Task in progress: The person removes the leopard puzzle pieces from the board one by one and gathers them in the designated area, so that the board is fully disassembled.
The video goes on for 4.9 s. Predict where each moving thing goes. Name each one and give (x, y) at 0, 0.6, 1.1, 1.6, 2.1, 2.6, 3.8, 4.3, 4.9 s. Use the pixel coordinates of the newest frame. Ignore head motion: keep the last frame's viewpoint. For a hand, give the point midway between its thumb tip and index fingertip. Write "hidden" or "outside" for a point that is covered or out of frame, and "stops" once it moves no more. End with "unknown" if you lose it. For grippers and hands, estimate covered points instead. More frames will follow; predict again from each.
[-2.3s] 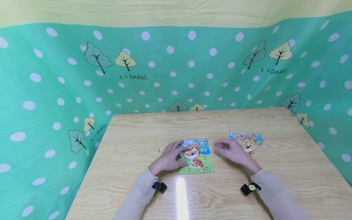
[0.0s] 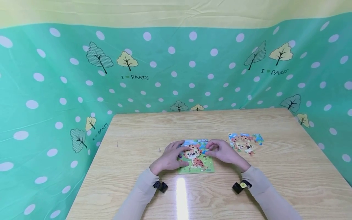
green and blue puzzle edge piece: (205, 153) (205, 153) (218, 147) (238, 144) (259, 146) (259, 149) hidden (261, 149) (261, 149)
left hand: (188, 157) (188, 157) (188, 158) (181, 158) (182, 159) (182, 159) (182, 161) (183, 163) unknown
right hand: (204, 153) (208, 150) (222, 144) (242, 140) (262, 140) (264, 145) (237, 148) (224, 151) (205, 156)

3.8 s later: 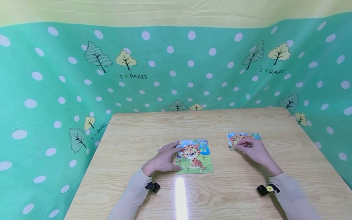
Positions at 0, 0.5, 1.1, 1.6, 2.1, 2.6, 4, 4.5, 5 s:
green grass puzzle corner piece: (184, 167) (184, 167) (184, 167) (184, 167) (184, 167) (184, 165) (188, 163) (201, 160) (208, 159)
right hand: (235, 147) (222, 150) (203, 155) (186, 160) (182, 166) (181, 166) (189, 155) (196, 152) (205, 151)

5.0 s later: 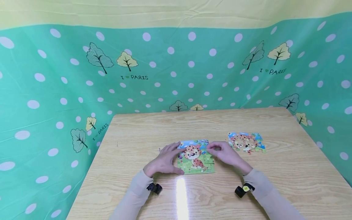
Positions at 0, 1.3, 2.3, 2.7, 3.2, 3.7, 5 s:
green grass puzzle corner piece: (208, 159) (237, 160) hidden hidden (238, 159) stops
leopard body puzzle piece: (196, 166) (196, 166) (196, 166) (196, 166) (196, 166) (196, 164) (201, 161)
right hand: (205, 151) (233, 153) (222, 154) (207, 158) (193, 164) (193, 167) (202, 157)

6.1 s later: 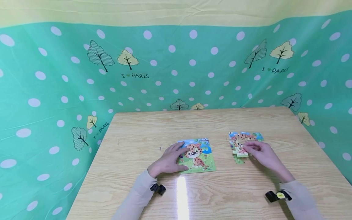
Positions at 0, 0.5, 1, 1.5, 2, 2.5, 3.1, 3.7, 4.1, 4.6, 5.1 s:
leopard body puzzle piece: (241, 152) (252, 156) (252, 157) (251, 157) hidden hidden (253, 158) stops
right hand: (243, 147) (254, 151) (253, 154) (251, 152) (234, 155) (224, 155) (212, 157) (204, 162) (203, 166) (201, 164) (203, 162)

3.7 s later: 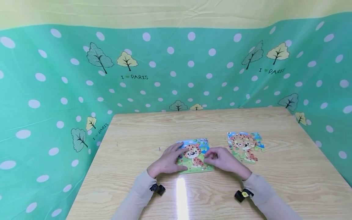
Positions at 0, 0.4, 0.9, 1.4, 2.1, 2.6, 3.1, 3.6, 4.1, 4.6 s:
leopard tail puzzle corner piece: (207, 166) (207, 166) (206, 163) (207, 164) (206, 163) (213, 159) (225, 156) (232, 156) (237, 154) (247, 154)
right hand: (203, 162) (202, 165) (200, 164) (202, 161) (204, 156) (212, 152) (223, 149) (230, 148) (236, 145) (245, 145)

